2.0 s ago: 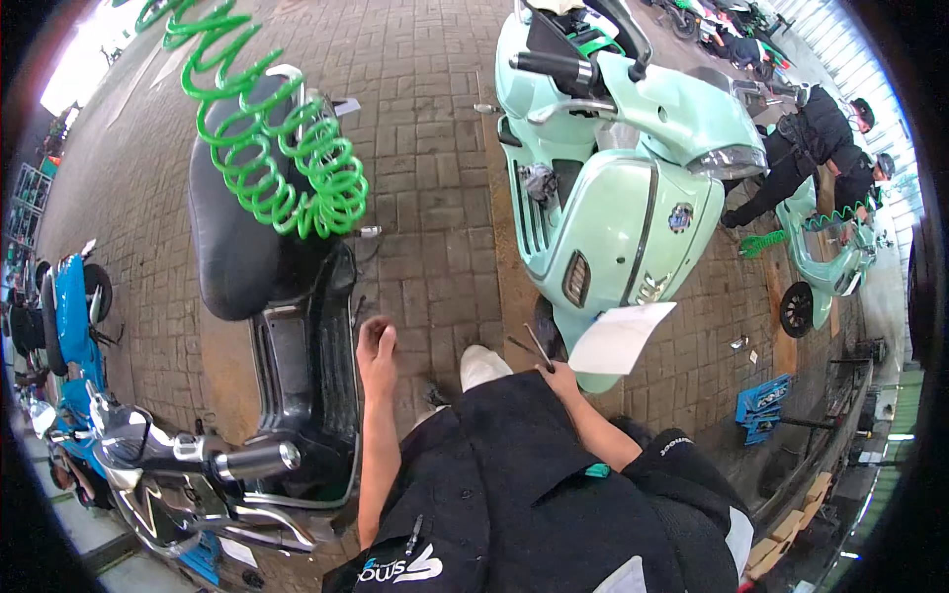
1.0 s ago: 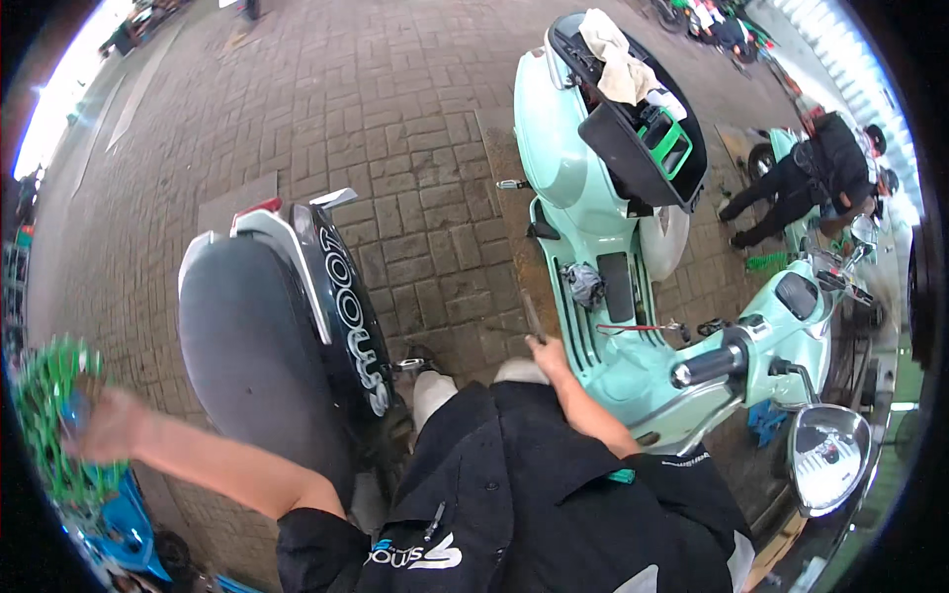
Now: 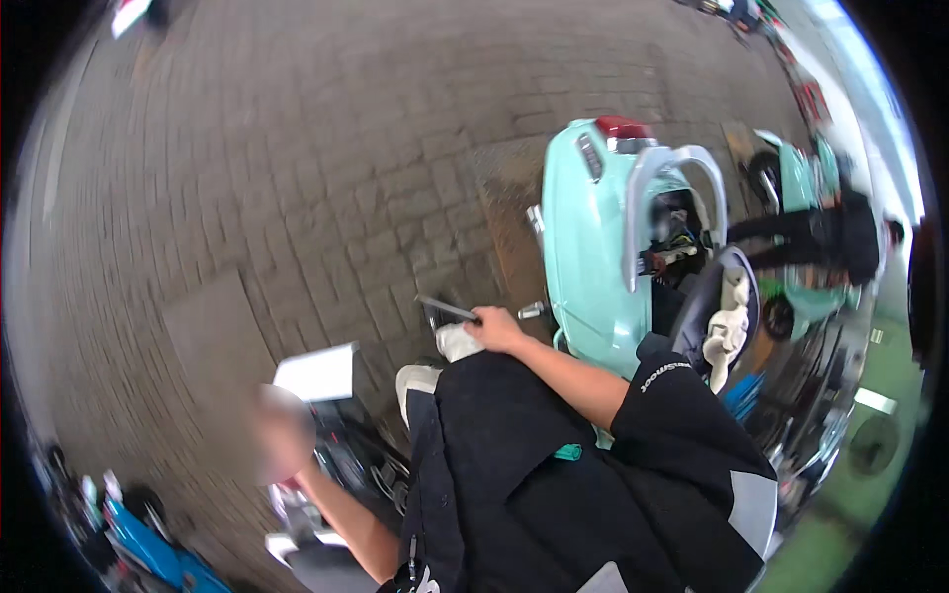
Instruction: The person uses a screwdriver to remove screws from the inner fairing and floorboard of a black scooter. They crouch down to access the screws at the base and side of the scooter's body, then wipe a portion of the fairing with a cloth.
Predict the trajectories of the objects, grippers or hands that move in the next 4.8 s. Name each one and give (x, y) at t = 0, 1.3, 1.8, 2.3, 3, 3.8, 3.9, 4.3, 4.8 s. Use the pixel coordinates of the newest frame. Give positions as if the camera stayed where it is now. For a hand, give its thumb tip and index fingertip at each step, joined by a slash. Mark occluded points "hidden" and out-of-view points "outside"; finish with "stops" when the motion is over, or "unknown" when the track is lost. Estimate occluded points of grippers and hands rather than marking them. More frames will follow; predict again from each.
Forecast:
metal T-handle wrench: (448, 308) (494, 203) (492, 190) (496, 198) (366, 281) (197, 517) (212, 549) outside outside
green and black screwdriver: hidden hidden (546, 316) (535, 286) (279, 304) (175, 500) (186, 524) outside outside
left hand: (281, 394)/(259, 385) (480, 203)/(492, 198) (484, 200)/(480, 193) (500, 198)/(492, 198) (364, 283)/(370, 274) (208, 523)/(212, 524) (231, 561)/(237, 564) outside outside
right hand: (464, 326)/(473, 321) (506, 289)/(509, 288) (546, 282)/(547, 283) (528, 253)/(532, 253) (268, 292)/(269, 289) (199, 522)/(202, 514) (213, 549)/(217, 544) outside outside

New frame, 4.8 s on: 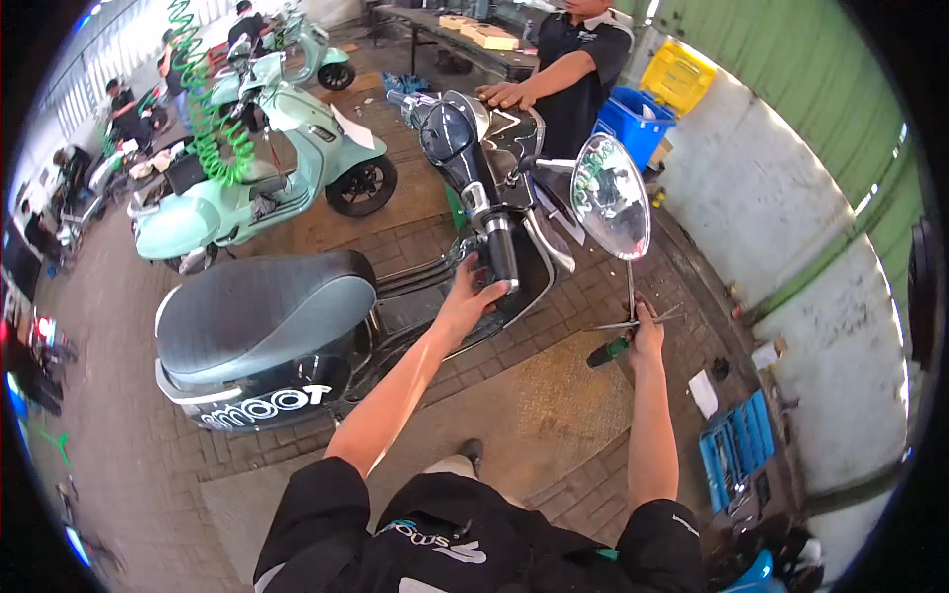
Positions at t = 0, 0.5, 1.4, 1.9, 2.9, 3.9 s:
metal T-handle wrench: (632, 304) (627, 205) (605, 266) hidden hidden hidden
green and black screwdriver: (609, 351) (623, 256) (625, 309) (458, 354) (452, 338) (443, 335)
left hand: (502, 285)/(470, 254) (546, 258)/(497, 233) (572, 286)/(531, 261) (467, 360)/(448, 359) (490, 313)/(489, 310) (487, 309)/(486, 307)
right hand: (640, 303)/(634, 294) (637, 208)/(628, 204) (597, 269)/(591, 275) (473, 354)/(459, 326) (453, 347)/(437, 352) (434, 346)/(428, 334)

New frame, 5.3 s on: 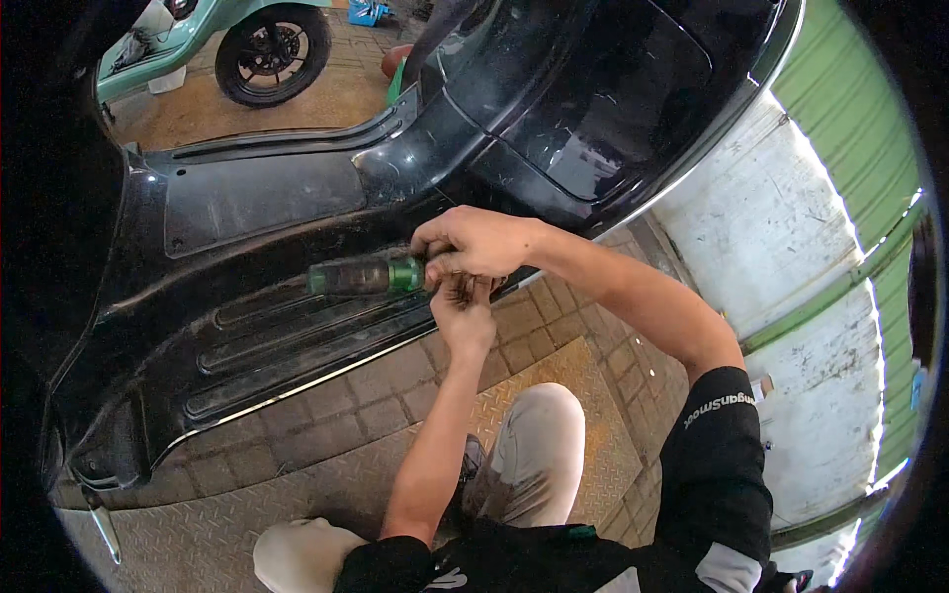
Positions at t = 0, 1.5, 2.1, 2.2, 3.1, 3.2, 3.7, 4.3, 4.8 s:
green and black screwdriver: (378, 276) (497, 99) hidden hidden hidden hidden hidden hidden hidden
left hand: (489, 269)/(476, 263) (393, 269)/(387, 263) outside unknown
right hand: (434, 284)/(423, 262) (554, 148)/(482, 133) unknown

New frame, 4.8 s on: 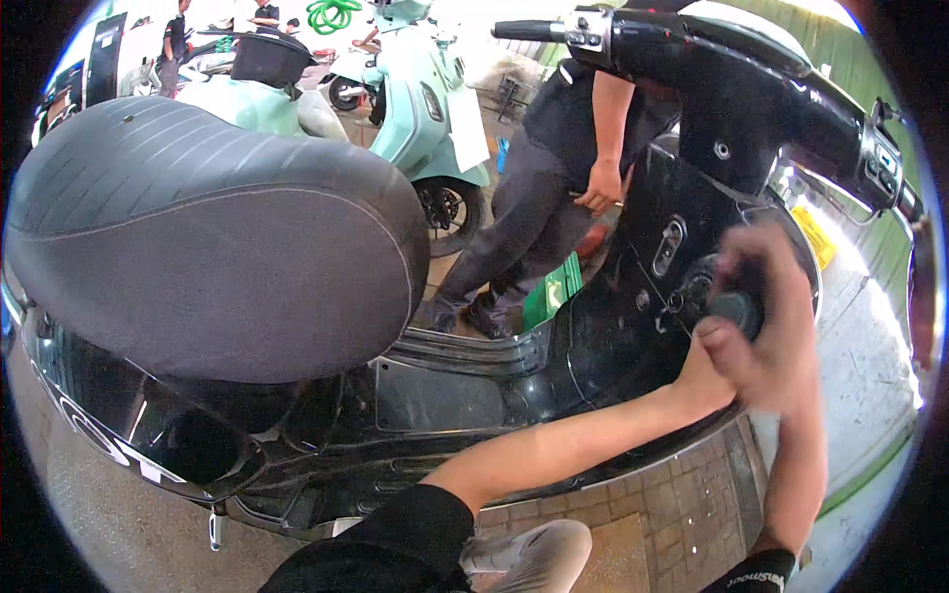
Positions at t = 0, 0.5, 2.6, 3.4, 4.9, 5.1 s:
green and black screwdriver: (733, 311) (752, 298) (649, 299) (700, 261) (662, 291) (670, 298)
left hand: (769, 345)/(764, 330) (771, 348)/(764, 332) (719, 322)/(712, 299) (759, 325)/(750, 300) (748, 345)/(747, 328) (757, 342)/(749, 318)
right hand: (705, 303)/(744, 241) (725, 328)/(730, 261) (721, 349)/(725, 319) (756, 349)/(759, 312) (746, 351)/(743, 327) (744, 346)/(746, 316)

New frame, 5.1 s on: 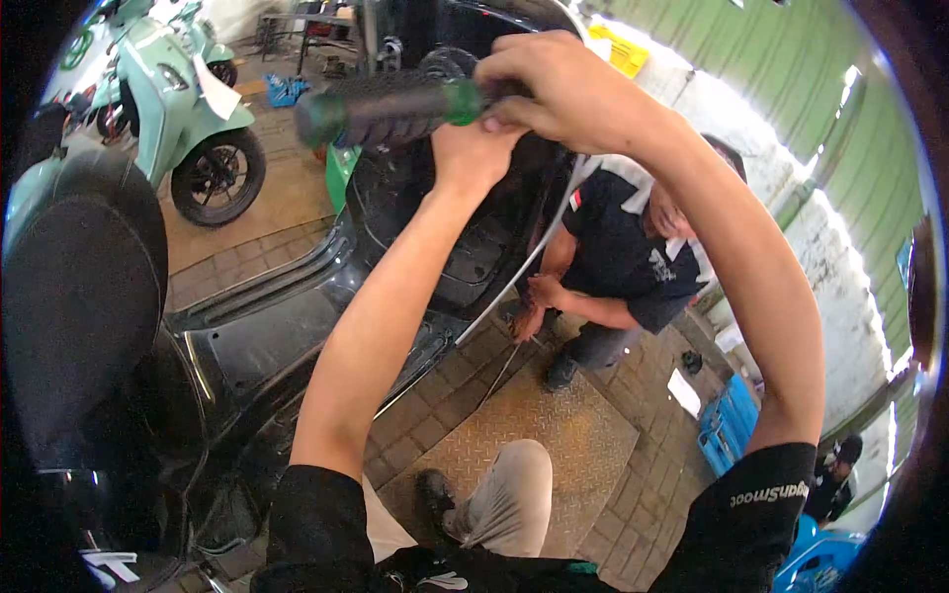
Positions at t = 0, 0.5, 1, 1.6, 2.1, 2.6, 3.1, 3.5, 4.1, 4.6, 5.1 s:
green and black screwdriver: (397, 108) (487, 20) (522, 20) (524, 315) (451, 390) outside hidden hidden hidden hidden hidden
left hand: (532, 114)/(511, 96) (547, 131)/(532, 99) (544, 143)/(532, 105) (434, 260)/(437, 236) (446, 331)/(440, 331) outside unknown
right hand: (497, 110)/(486, 83) (519, 56)/(507, 47) (541, 71)/(538, 57) (535, 362)/(527, 352) (482, 412)/(480, 408) (476, 587)/(467, 583) outside unknown

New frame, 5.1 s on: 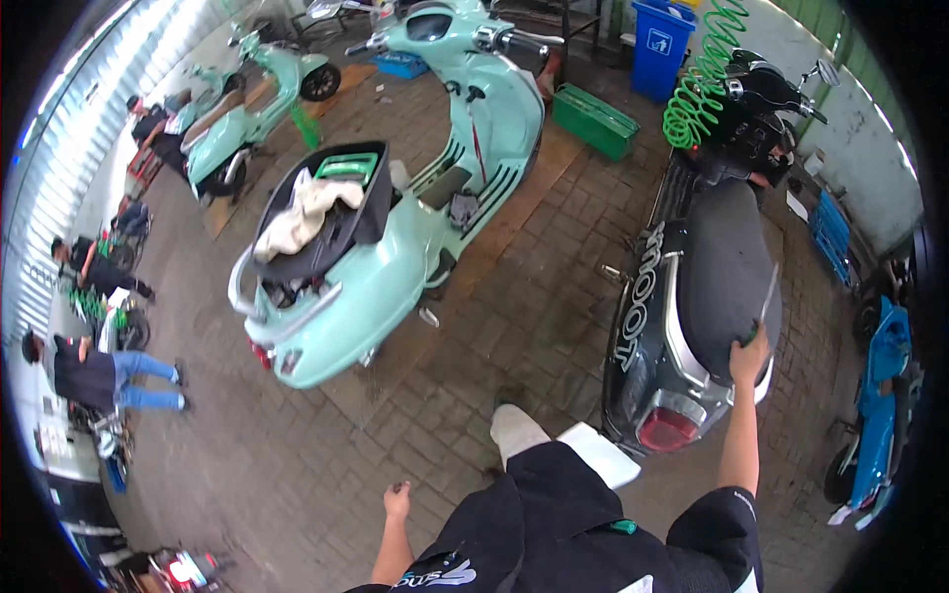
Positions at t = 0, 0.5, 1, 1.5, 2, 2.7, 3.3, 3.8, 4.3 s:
green and black screwdriver: (753, 334) (623, 253) (760, 147) (788, 202) (754, 237) (687, 175) (679, 179) (668, 193) (671, 194)
left hand: (409, 482)/(405, 483) (496, 254)/(491, 257) (663, 103)/(657, 101) (708, 111)/(708, 93) (701, 103)/(710, 91) (710, 107)/(713, 97) (720, 91)/(722, 81) unknown
right hand: (743, 346)/(759, 319) (619, 267)/(634, 239) (748, 147)/(767, 147) (787, 192)/(802, 206) (747, 230)/(749, 238) (669, 178)/(679, 189) (674, 176)/(685, 183) (662, 191)/(672, 197) (664, 192)/(676, 199)

